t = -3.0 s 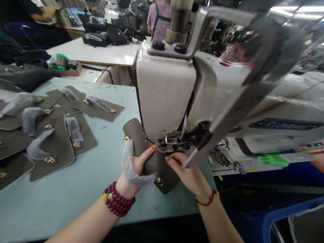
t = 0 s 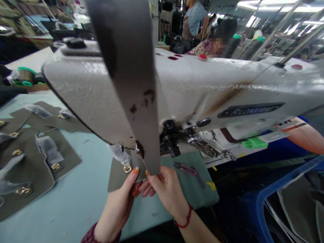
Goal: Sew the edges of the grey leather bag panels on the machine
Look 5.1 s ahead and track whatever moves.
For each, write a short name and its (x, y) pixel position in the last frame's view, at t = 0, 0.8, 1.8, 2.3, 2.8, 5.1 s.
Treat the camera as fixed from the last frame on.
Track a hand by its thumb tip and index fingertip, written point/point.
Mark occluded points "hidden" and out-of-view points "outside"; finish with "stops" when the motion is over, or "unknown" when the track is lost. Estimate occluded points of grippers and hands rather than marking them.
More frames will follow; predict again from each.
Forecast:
grey leather panel with wrapped handle: (124, 169) (123, 162) (123, 156) (120, 167) (115, 167) (106, 167)
left hand: (138, 169)/(140, 177) (144, 161)/(145, 176) (141, 154)/(140, 167) (151, 174)/(149, 169) (135, 172)/(140, 154) (129, 173)/(130, 174)
right hand: (145, 168)/(144, 184) (143, 157)/(144, 172) (146, 172)/(144, 179) (157, 169)/(155, 177) (143, 157)/(146, 173) (146, 155)/(138, 164)

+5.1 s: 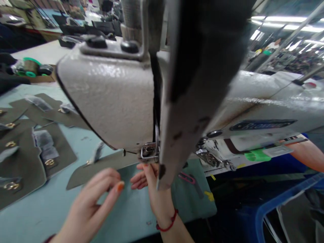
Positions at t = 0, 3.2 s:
grey leather panel with wrapped handle: (104, 169) (136, 214)
left hand: (126, 178)/(127, 178) (145, 155)/(146, 147)
right hand: (146, 159)/(136, 168) (144, 163)/(147, 177)

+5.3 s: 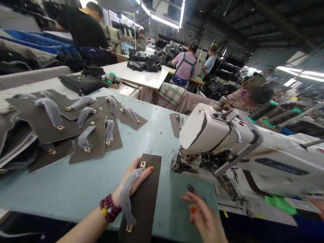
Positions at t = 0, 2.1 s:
grey leather panel with wrapped handle: (141, 196) (168, 143)
grey leather panel with wrapped handle: (88, 143) outside
left hand: (152, 166)/(150, 162) (114, 225)/(121, 207)
right hand: (184, 204)/(179, 192) outside

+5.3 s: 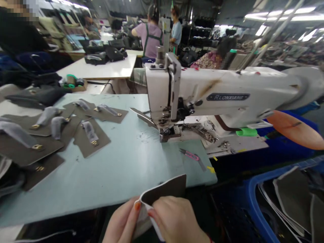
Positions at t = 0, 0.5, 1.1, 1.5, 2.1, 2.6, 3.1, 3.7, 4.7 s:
grey leather panel with wrapped handle: (143, 217) (148, 219) (139, 191) (145, 179) (129, 172) (134, 168) (144, 175) (136, 176) (135, 175)
grey lining panel with white backing: (166, 194) (188, 205) (228, 179) (201, 187) (146, 178) (141, 178) (151, 190) (136, 179) (134, 179)
left hand: (140, 208)/(147, 198) (139, 208)/(146, 211) (104, 180)/(109, 180) (123, 175)/(117, 167) (127, 182)/(131, 176) (127, 180)/(132, 173) (124, 172)/(127, 160) (124, 169)/(134, 165) (128, 166)/(136, 165)
right hand: (149, 209)/(155, 216) (195, 182)/(198, 194) (263, 177)/(260, 181) (212, 190)/(209, 194) (137, 168)/(133, 164) (140, 166)/(141, 171) (155, 167)/(159, 174) (137, 160)/(138, 166) (137, 164)/(138, 169)

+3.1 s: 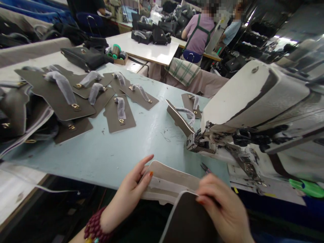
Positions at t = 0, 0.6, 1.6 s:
grey leather panel with wrapped handle: (170, 184) (164, 184) (163, 182)
grey lining panel with white backing: (191, 221) (163, 188) (162, 186)
left hand: (151, 171)/(154, 157) (153, 169)/(160, 166) (158, 167)/(164, 169)
right hand: (201, 194)/(200, 201) (169, 165)/(167, 172) (167, 169)/(166, 175)

